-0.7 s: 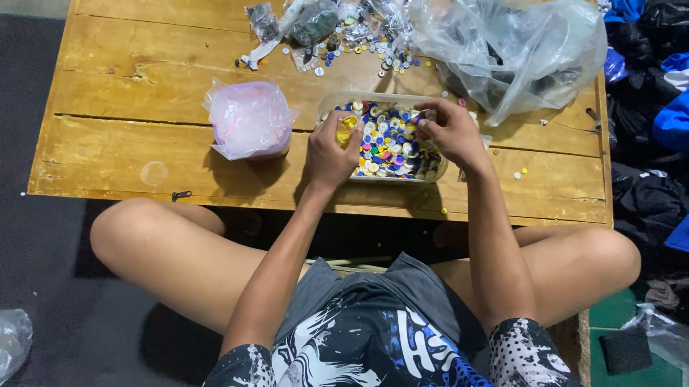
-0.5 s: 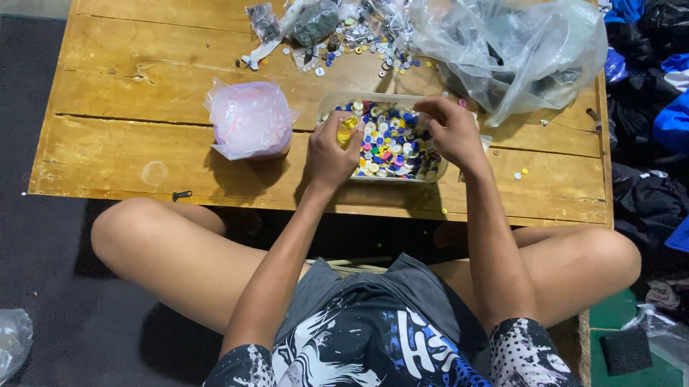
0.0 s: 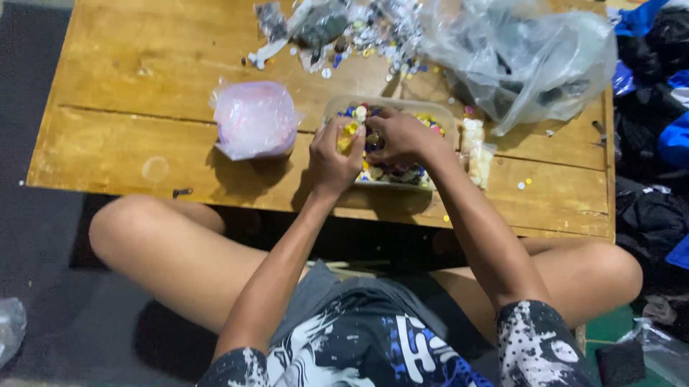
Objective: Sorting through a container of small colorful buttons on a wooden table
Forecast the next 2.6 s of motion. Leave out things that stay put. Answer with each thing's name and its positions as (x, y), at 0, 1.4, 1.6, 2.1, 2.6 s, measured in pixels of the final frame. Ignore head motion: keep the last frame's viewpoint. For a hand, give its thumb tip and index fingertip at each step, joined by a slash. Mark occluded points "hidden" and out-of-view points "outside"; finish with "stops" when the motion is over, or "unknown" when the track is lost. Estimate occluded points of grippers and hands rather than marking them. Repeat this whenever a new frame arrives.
right hand: (364, 162)/(367, 126) (411, 125)/(399, 109) (403, 121)/(396, 110) (395, 129)/(392, 125) (384, 144)/(383, 137)

